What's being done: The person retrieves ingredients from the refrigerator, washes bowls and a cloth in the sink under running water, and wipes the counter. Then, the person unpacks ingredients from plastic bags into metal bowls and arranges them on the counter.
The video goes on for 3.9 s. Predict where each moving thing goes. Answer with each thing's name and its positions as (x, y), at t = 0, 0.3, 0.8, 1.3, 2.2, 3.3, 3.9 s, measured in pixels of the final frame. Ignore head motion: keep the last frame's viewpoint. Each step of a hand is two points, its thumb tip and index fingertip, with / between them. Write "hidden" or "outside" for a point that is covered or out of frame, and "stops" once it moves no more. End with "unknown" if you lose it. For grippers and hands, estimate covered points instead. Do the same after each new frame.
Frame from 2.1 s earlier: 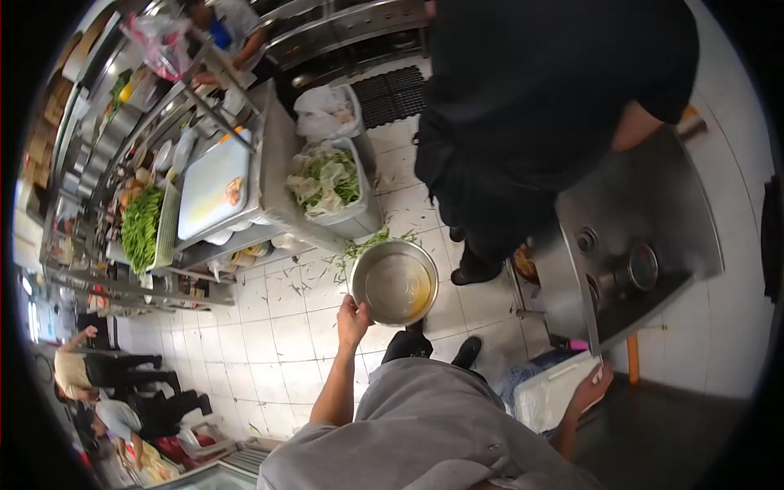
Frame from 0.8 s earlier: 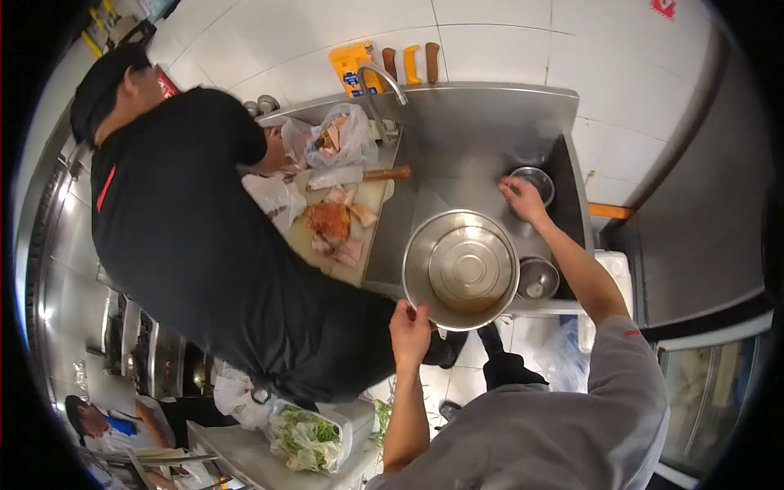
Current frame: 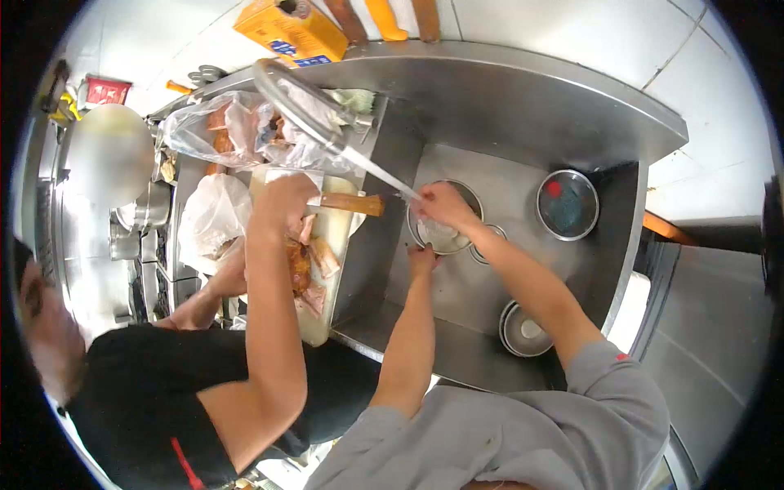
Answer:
left hand: (430, 242)/(426, 244) (434, 191)/(434, 184) (401, 159)/(401, 154) (450, 272)/(446, 256) (380, 456)/(380, 453) (233, 350)/(234, 347) (171, 273)/(171, 270)
right hand: (417, 202)/(416, 205) (398, 179)/(409, 186) (358, 142)/(364, 150) (463, 212)/(468, 206) (475, 332)/(474, 322) (318, 312)/(313, 297) (213, 281)/(226, 265)

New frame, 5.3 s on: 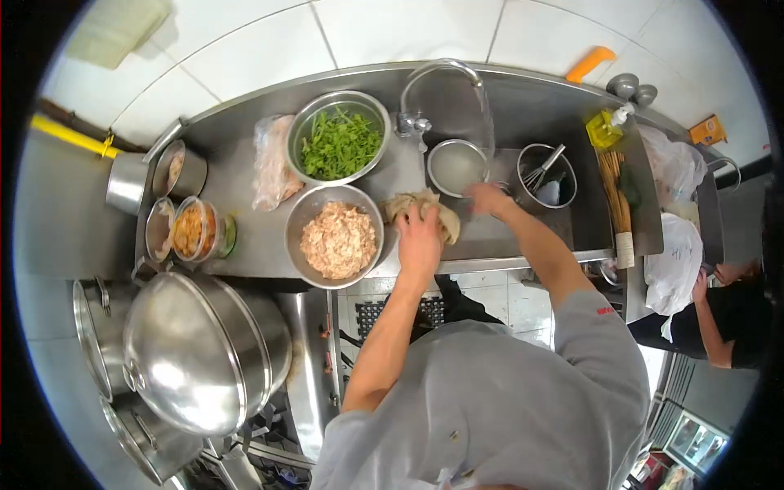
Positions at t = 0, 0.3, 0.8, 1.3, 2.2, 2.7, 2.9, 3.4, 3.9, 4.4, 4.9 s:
beige cloth: (423, 214) (466, 170) (495, 155) (495, 166) (456, 169) stops
small steel bowl: (457, 168) (462, 174) (473, 160) (487, 188) (455, 165) stops
left hand: (438, 228)/(436, 209) (462, 166)/(450, 155) (498, 151)/(489, 135) (499, 164)/(494, 157) (466, 194)/(451, 185) (494, 152)/(488, 155) (495, 139)/(492, 140) (488, 155)/(480, 153) (525, 224)/(518, 211) (545, 270)/(538, 245) (520, 269)/(506, 261)
right hand: (472, 206)/(465, 193) (490, 184)/(499, 179) (494, 148)/(489, 137) (505, 195)/(507, 189) (501, 217)/(497, 217) (494, 206)/(492, 207) (494, 205)/(492, 204) (588, 259)/(585, 255) (558, 408)/(554, 404) (577, 446)/(573, 444) (540, 341)/(541, 335)

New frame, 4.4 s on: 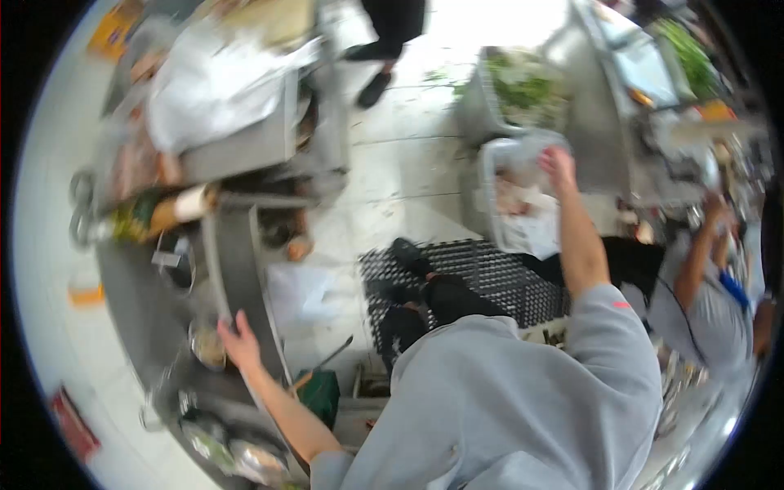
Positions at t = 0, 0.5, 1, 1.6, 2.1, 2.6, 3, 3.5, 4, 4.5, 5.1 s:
steel pot of pink chicken pieces: outside outside outside outside outside outside outside outside outside outside (252, 485)
left hand: (240, 314)/(223, 316) (244, 342)/(240, 358) (244, 340)/(240, 357) (218, 436)/(205, 437) outside (271, 489)/(272, 486) outside/(271, 487) (277, 479)/(279, 477) stops
right hand: (550, 144)/(548, 146) (378, 211)/(372, 209) (357, 260)/(356, 260) (242, 303)/(234, 294) (215, 391)/(209, 383) (198, 428)/(191, 420) (198, 463)/(190, 462) outside outside outside (250, 488)/outside

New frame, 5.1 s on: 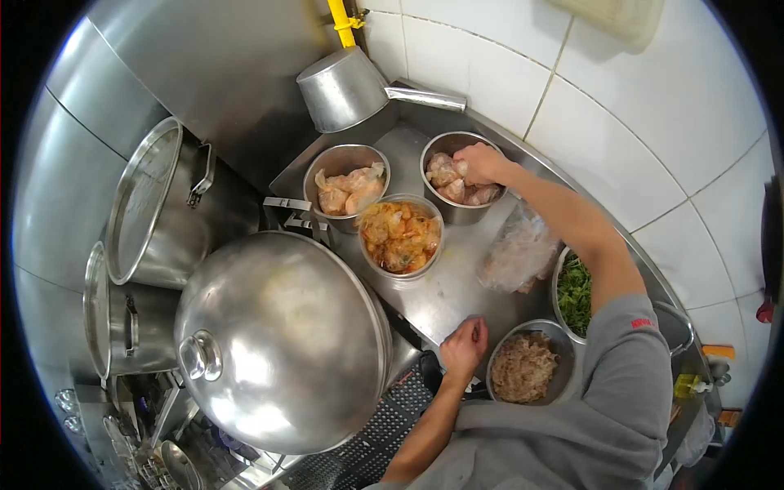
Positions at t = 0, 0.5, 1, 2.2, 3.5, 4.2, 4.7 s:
beige cloth: (602, 358) (602, 358) (602, 358) (602, 358) (625, 392) (616, 397) (572, 334)
steel pot of pink chicken pieces: (462, 176) (488, 196) stops
steel pot of pale chicken fillets: (348, 184) (348, 184) (413, 146) (419, 152) stops
left hand: (481, 321)/(479, 324) (482, 324)/(480, 324) (480, 322)/(478, 324) (480, 322)/(476, 322) (637, 387)/(635, 376) (639, 392)/(630, 393) (591, 388)/(576, 356)
right hand: (470, 183)/(456, 161) (402, 171)/(388, 162) (436, 170)/(441, 159) (517, 219)/(514, 201) (641, 412)/(639, 401) (628, 390)/(621, 379) (605, 356)/(609, 324)

